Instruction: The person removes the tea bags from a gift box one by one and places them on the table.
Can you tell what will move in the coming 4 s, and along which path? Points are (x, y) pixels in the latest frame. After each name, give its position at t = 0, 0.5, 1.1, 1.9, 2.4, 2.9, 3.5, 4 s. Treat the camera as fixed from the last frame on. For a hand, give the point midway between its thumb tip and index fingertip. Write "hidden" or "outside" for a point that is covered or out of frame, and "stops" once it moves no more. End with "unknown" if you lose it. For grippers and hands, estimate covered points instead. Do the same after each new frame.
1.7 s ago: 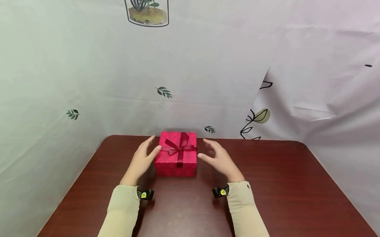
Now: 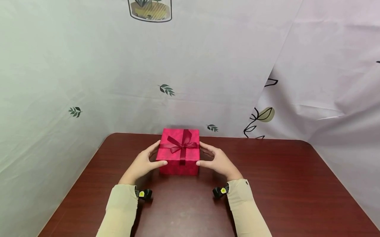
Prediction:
red gift box lid with bow: (179, 145) (179, 142) (179, 137) (175, 132) (166, 134) (155, 138) (140, 142) (136, 148)
left hand: (160, 152) (159, 148) (160, 141) (147, 133) (136, 133) (124, 135) (108, 137) (103, 145)
right hand: (194, 153) (195, 149) (197, 142) (194, 139) (182, 145) (168, 151) (149, 154) (140, 158)

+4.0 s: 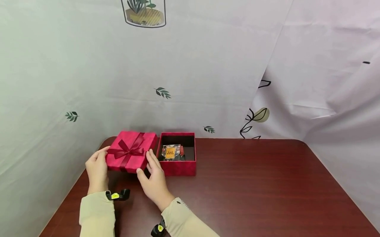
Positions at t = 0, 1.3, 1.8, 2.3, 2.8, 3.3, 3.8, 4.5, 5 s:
red gift box lid with bow: (132, 151) (137, 157) (139, 157) (138, 158) (131, 157) stops
left hand: (100, 149) (106, 157) (109, 159) (112, 157) (121, 145) (142, 143) (155, 149) (158, 153) (158, 153)
right hand: (137, 161) (140, 169) (143, 171) (138, 172) (144, 160) (168, 148) (179, 143) (175, 147) (175, 152)

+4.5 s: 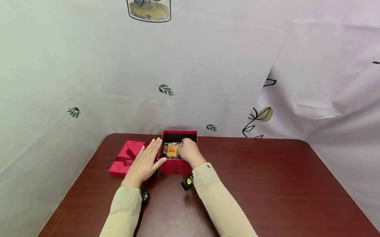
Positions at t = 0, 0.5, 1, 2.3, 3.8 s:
tea bag with yellow label: (172, 151) (172, 151) (172, 150) (171, 148) (202, 140)
right hand: (177, 146) (177, 151) (175, 148) (173, 144) (208, 138)

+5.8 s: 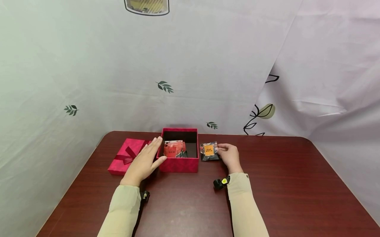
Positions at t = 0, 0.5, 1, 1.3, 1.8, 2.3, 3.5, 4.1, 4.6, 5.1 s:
right hand: (216, 149) (217, 147) (212, 139) (208, 137) (189, 141) (181, 140) (174, 139) (172, 146) (171, 146) (171, 140)

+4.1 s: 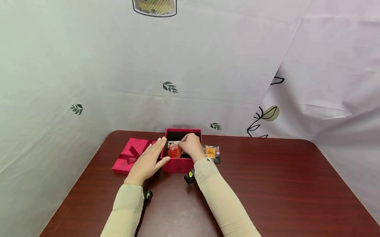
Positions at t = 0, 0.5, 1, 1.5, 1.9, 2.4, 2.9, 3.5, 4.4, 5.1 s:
red tea bag: (175, 151) (175, 151) (175, 149) (182, 143) (193, 142) (207, 138) (224, 139) (232, 148) (232, 154) (229, 154)
right hand: (176, 146) (175, 146) (175, 140) (182, 135) (196, 134) (214, 131) (234, 130) (239, 137) (239, 146) (237, 142)

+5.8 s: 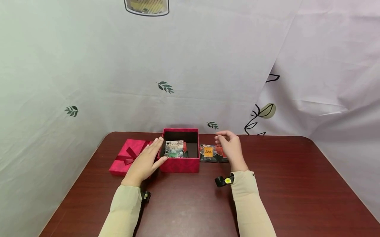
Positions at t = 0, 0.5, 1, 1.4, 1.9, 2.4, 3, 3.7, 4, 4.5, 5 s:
tea bag with green label: (174, 149) (174, 149) (174, 149) (174, 149) (174, 149) (173, 150) (172, 150) (173, 150) (174, 149) (174, 145) (181, 140)
right hand: (216, 135) (192, 139) (180, 141) (175, 141) (178, 148) (178, 148) (176, 148) (173, 144) (172, 141) (172, 137) (185, 128)

